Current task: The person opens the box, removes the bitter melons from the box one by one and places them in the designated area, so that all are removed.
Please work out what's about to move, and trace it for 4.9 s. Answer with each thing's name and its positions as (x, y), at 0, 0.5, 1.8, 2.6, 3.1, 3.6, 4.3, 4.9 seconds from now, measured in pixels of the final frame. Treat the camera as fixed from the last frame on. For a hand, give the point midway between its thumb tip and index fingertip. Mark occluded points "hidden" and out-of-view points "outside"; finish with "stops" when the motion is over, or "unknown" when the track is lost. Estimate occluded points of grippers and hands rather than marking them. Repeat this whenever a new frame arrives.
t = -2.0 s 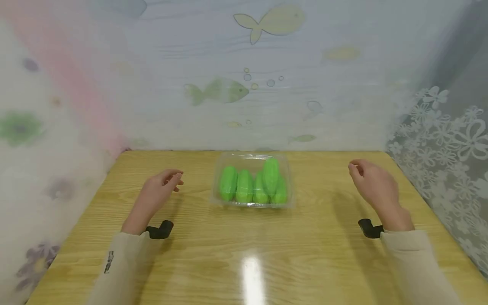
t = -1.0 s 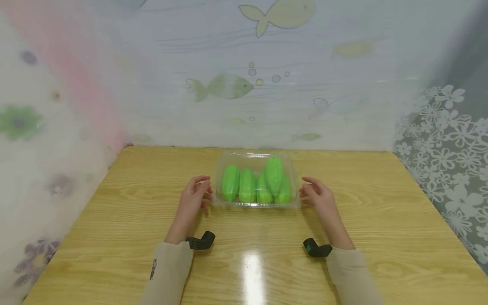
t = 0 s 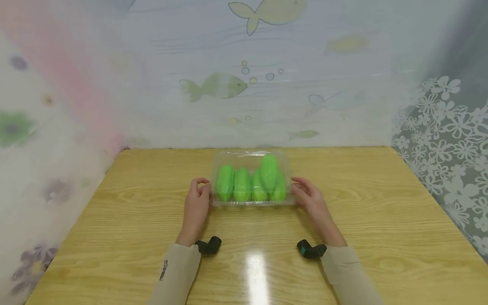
clear plastic clamshell box: (252, 179) (259, 199) (256, 199) (254, 195) (256, 198) (257, 198) stops
green bitter melon: (269, 172) (276, 189) (274, 190) (271, 187) (273, 187) (274, 188) (275, 187) (278, 191)
left hand: (207, 182) (212, 207) (209, 205) (206, 202) (208, 205) (207, 205) (210, 205) (214, 206)
right hand: (291, 182) (301, 201) (297, 206) (287, 209) (292, 214) (291, 222) (296, 200) (297, 200)

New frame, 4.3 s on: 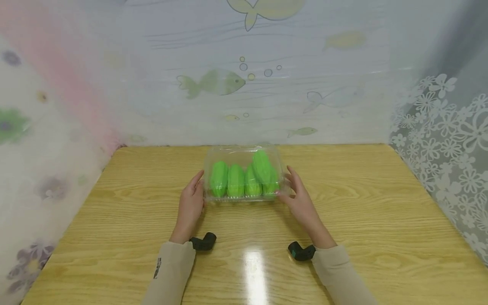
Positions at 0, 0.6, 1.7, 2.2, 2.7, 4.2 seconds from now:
left hand: (201, 174) (204, 174) (211, 176) (210, 176) stops

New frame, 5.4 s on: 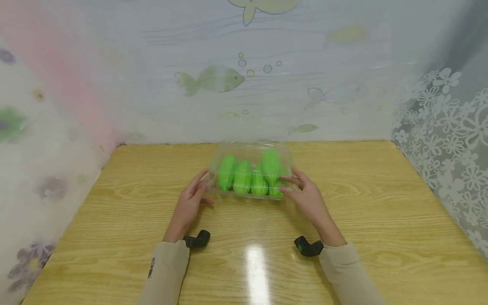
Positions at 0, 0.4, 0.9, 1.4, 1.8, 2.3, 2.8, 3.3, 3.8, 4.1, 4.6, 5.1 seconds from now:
clear plastic clamshell box: (251, 172) (252, 174) (251, 182) (253, 187) (254, 189) (255, 193) (256, 197) (255, 196) (253, 197) (249, 197) stops
green bitter melon: (271, 167) (271, 170) (270, 175) (271, 181) (272, 184) (272, 189) (267, 200) stops
left hand: (204, 177) (206, 177) (208, 178) (212, 174) (215, 180) (212, 182) (211, 187) (208, 191) (208, 194) (203, 196) stops
right hand: (284, 176) (285, 177) (286, 178) (290, 183) (294, 180) (299, 173) (301, 167) (298, 155) (292, 149) (286, 150) (283, 156) (283, 160)

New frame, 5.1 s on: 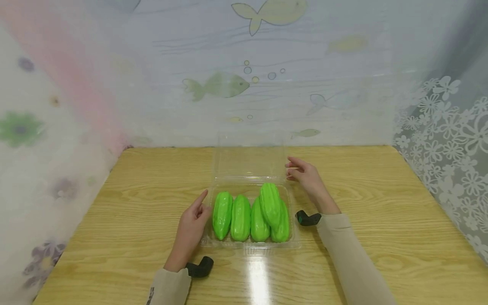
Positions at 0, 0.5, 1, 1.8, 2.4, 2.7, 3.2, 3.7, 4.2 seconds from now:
right hand: (286, 163) (286, 165) (289, 163) (291, 168) (280, 179) (277, 180) (271, 184) (264, 191) (264, 193)

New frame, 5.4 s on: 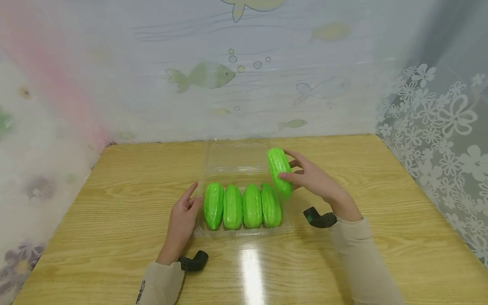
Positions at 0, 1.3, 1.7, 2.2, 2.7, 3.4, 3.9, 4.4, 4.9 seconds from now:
green bitter melon: (280, 172) (300, 171) (307, 174) (313, 175) (318, 176) stops
right hand: (278, 162) (300, 161) (306, 164) (313, 165) (318, 165) (319, 164) (322, 164) (325, 152) (306, 152)

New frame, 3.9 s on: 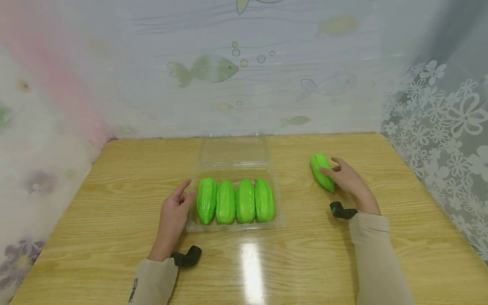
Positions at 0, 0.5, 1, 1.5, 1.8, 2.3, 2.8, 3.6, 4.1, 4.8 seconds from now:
right hand: (325, 162) (328, 150) (309, 149) (287, 155) (271, 163) (251, 177) (242, 185) (241, 190) (240, 195) (239, 195)

